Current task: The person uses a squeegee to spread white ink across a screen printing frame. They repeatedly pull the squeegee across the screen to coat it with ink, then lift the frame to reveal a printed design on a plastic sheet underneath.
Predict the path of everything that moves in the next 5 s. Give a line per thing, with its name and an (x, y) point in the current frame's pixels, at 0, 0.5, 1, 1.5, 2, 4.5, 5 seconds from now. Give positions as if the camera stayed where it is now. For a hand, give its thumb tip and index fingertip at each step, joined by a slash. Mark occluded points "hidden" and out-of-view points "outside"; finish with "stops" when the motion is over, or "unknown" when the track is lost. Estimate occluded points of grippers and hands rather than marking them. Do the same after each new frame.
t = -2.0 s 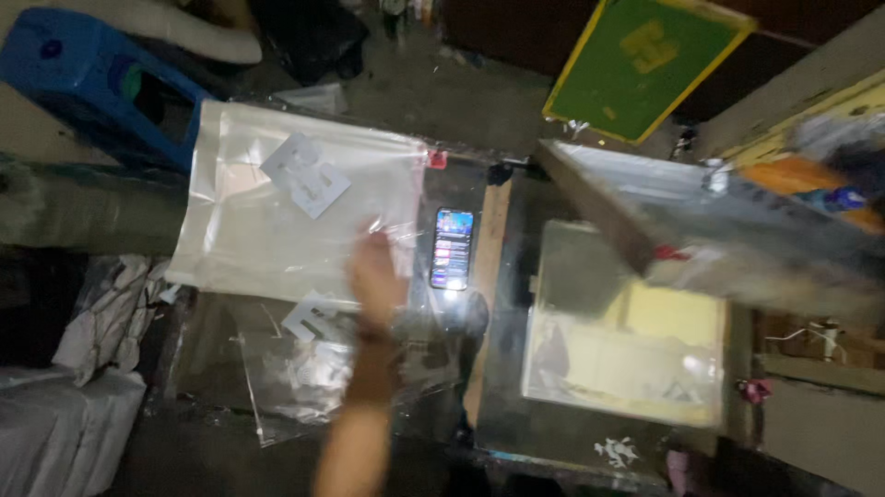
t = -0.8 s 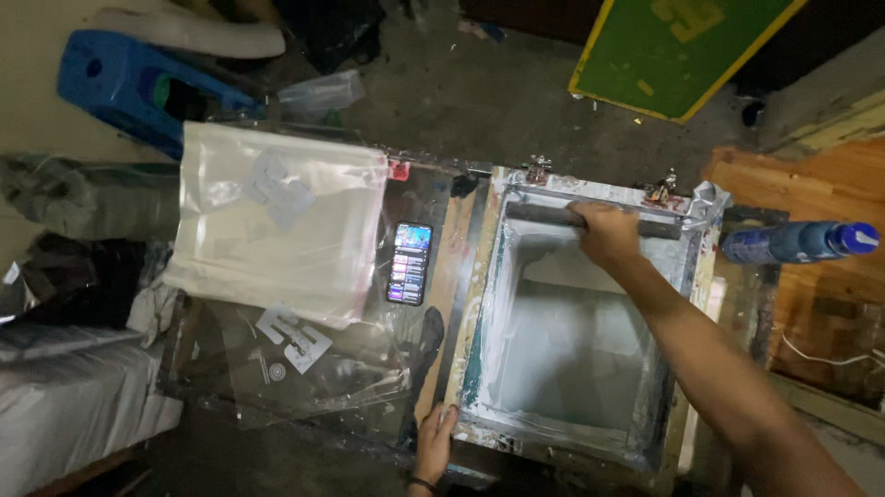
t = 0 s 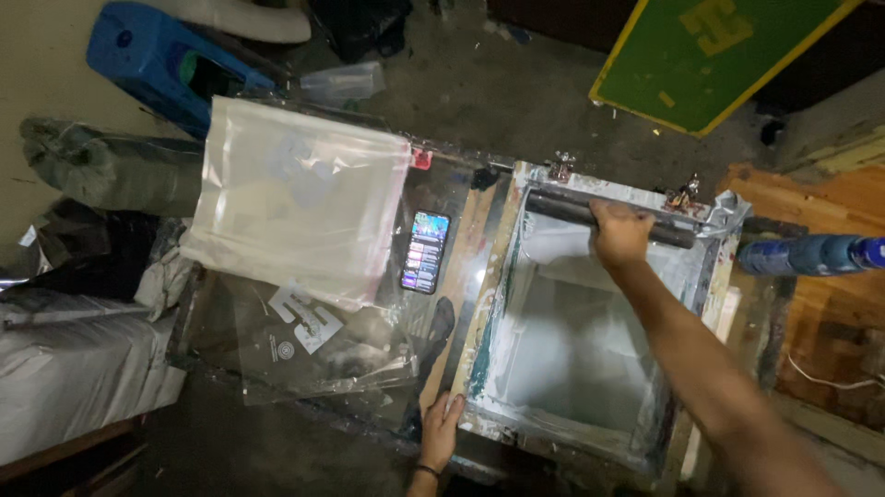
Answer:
dark squeegee: (610, 220) (607, 222) (557, 350) (590, 425) (626, 270) hidden outside
wooden screen printing frame: (592, 320) (590, 324) (595, 320) (588, 326) (590, 321) hidden (678, 272)
left hand: (461, 403)/(466, 415) (464, 401)/(463, 411) (459, 394)/(468, 394) (461, 402)/(464, 414) (461, 400)/(454, 420) outside (499, 404)/(499, 387)
right hand: (599, 232)/(589, 204) (593, 241)/(586, 218) (549, 362)/(530, 355) (580, 454)/(566, 417) (611, 291)/(606, 265) unknown

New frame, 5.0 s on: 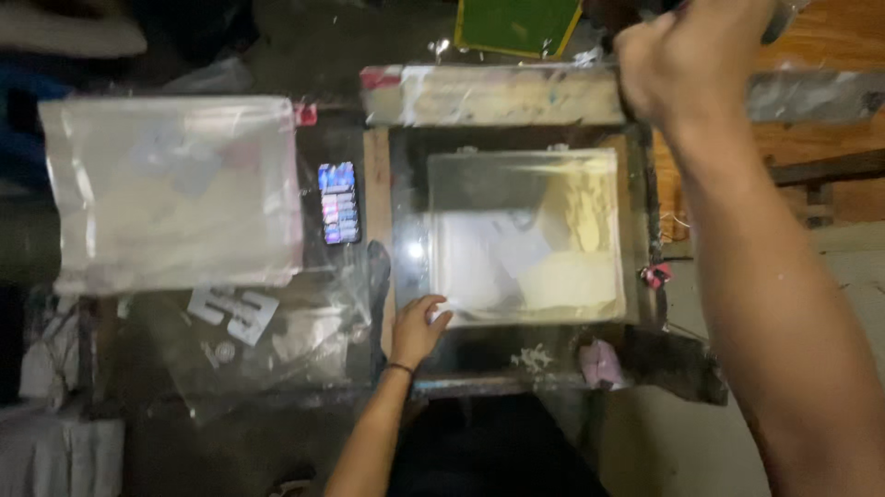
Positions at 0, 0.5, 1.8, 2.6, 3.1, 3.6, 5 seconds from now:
dark squeegee: (698, 11) outside hidden hidden (596, 143) (513, 162) (518, 244)
wooden screen printing frame: (539, 94) (573, 58) hidden hidden (515, 157) (504, 212) (496, 206)
clear plastic sheet with white logo: (523, 237) (537, 228) (447, 255) (297, 319) (185, 386) hidden hidden
left hand: (453, 320)/(448, 306) (467, 303)/(462, 285) (360, 291)/(363, 264) (233, 338)/(221, 309) (381, 313)/(397, 280) (409, 315)/(420, 335) (405, 322)/(418, 329)
right hand: (675, 38)/(664, 3) outside unknown

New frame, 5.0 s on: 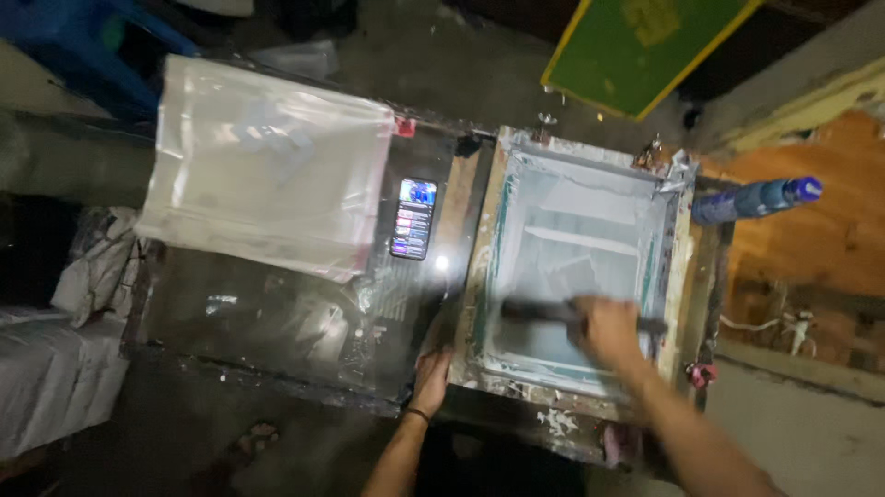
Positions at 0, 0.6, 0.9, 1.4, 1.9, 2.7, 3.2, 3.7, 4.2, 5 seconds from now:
dark squeegee: (584, 316) (797, 227) (848, 117) (851, 127) (810, 220) (602, 231) (567, 376) (596, 259) (598, 349) (824, 147)
wooden screen printing frame: (574, 273) (675, 235) (713, 182) (699, 194) (663, 244) (576, 282) (572, 280) (582, 275) (592, 280) (687, 190)
clear plastic sheet with white logo: hidden (585, 330) (585, 311) (485, 303) (335, 331) stops
clear plastic sheet with white logo: hidden hidden hidden (591, 317) (591, 317) hidden hidden hidden hidden (573, 320)
left hand: (453, 355)/(461, 365) (520, 263)/(513, 271) (509, 257)/(522, 229) (380, 297)/(382, 286) (248, 333)/(198, 329) (454, 362)/(451, 377) (456, 358)/(457, 369) (454, 365)/(450, 381) (458, 369)/(458, 346) (501, 261)/(521, 232)
right hand: (579, 334)/(575, 325) (780, 222)/(828, 195) (879, 128)/(878, 76) (842, 125)/(884, 92) (823, 250)/(827, 196) (592, 239)/(586, 229) (563, 397)/(555, 368) (591, 266)/(588, 259) (596, 372)/(591, 333) (843, 150)/(860, 115)

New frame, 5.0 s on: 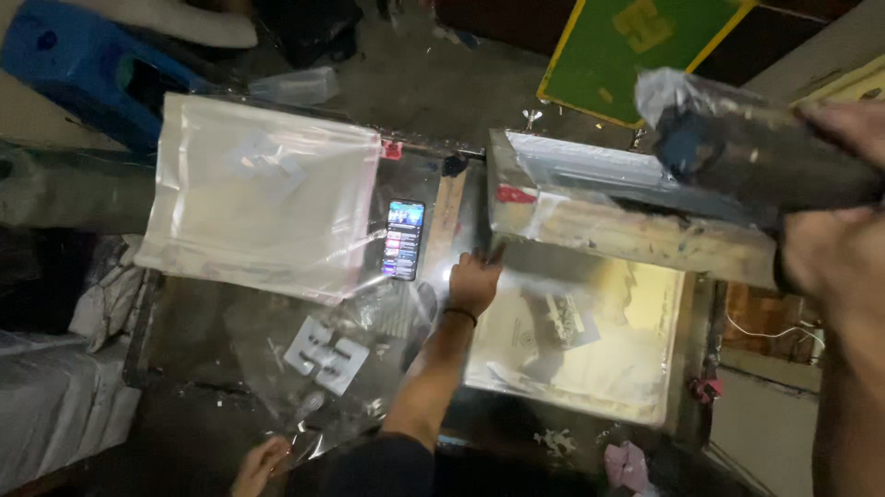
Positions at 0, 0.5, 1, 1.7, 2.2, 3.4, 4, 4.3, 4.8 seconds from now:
dark squeegee: (781, 155) (799, 119) (771, 197) (771, 199) (655, 276) (563, 367) (567, 329) (601, 390) (768, 172)
wooden screen printing frame: (650, 204) (658, 202) (633, 233) (636, 235) (590, 308) (559, 282) (562, 281) (584, 295) (637, 202)
clear plastic sheet with white logo: (570, 331) (578, 322) (456, 329) (246, 318) stops
clear plastic sheet with white logo: hidden hidden (563, 362) (563, 362) hidden hidden hidden hidden (563, 326)
left hand: (491, 276)/(509, 245) (549, 284)/(540, 305) (363, 311)/(366, 302) (136, 376)/(128, 370) (459, 394)/(464, 375) (449, 373)/(447, 384) (436, 374)/(443, 372) (450, 380)/(450, 346) (499, 259)/(488, 254)
right hand: (802, 157)/(813, 121) (782, 145)/(818, 99) (784, 248)/(782, 172) (769, 237)/(776, 178) (674, 308)/(654, 262) (557, 381)/(550, 370) (563, 340)/(552, 324) (609, 389)/(613, 361) (792, 218)/(782, 150)

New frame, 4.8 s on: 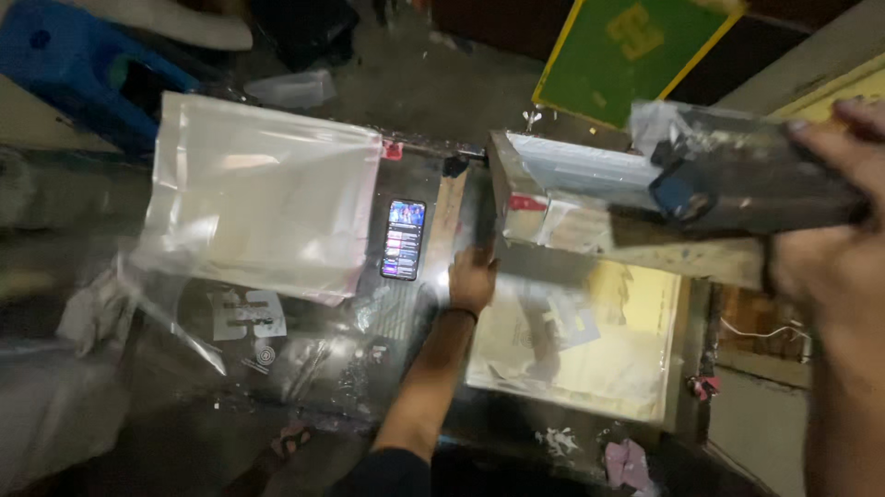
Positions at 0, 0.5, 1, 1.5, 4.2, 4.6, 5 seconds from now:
dark squeegee: (781, 177) (784, 158) (786, 140) (771, 132) (843, 82) (804, 90) (804, 112)
wooden screen printing frame: (650, 207) (649, 208) (649, 208) (648, 200) (711, 184) (731, 182) (763, 198)
clear plastic sheet with white logo: (570, 331) (585, 317) (578, 324) (581, 323) (390, 387) stops
blank clear plastic sheet: hidden hidden (265, 201) (265, 201) (302, 195) (479, 341) (771, 467)
left hand: (503, 265)/(492, 260) (507, 268)/(521, 249) (524, 282)/(539, 262) (515, 274)/(521, 267) (394, 205)/(409, 186) (514, 263)/(509, 248) (600, 368)/(588, 334)

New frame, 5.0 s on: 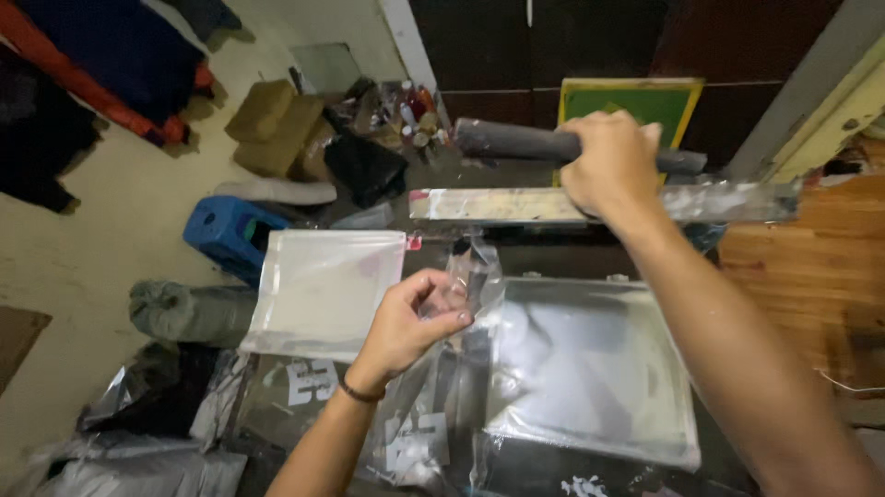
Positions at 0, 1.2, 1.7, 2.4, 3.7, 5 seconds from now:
dark squeegee: (581, 148) (560, 174) (552, 178) (567, 176) (568, 377) (549, 350)
wooden screen printing frame: (588, 204) (562, 231) (551, 234) (549, 232) (560, 335) (542, 304)
blank clear plastic sheet: (546, 352) (563, 359) (566, 360) (556, 352) hidden hidden
left hand: (473, 326)/(459, 303) (592, 389)/(586, 362) (603, 373)/(592, 344) (553, 370)/(534, 346) (466, 417)/(472, 440) (463, 404)/(462, 382)
right hand: (582, 173)/(558, 146) (580, 203)/(552, 172) (579, 208)/(549, 170) (581, 200)/(562, 167) (561, 386)/(552, 372) (557, 352)/(556, 324)

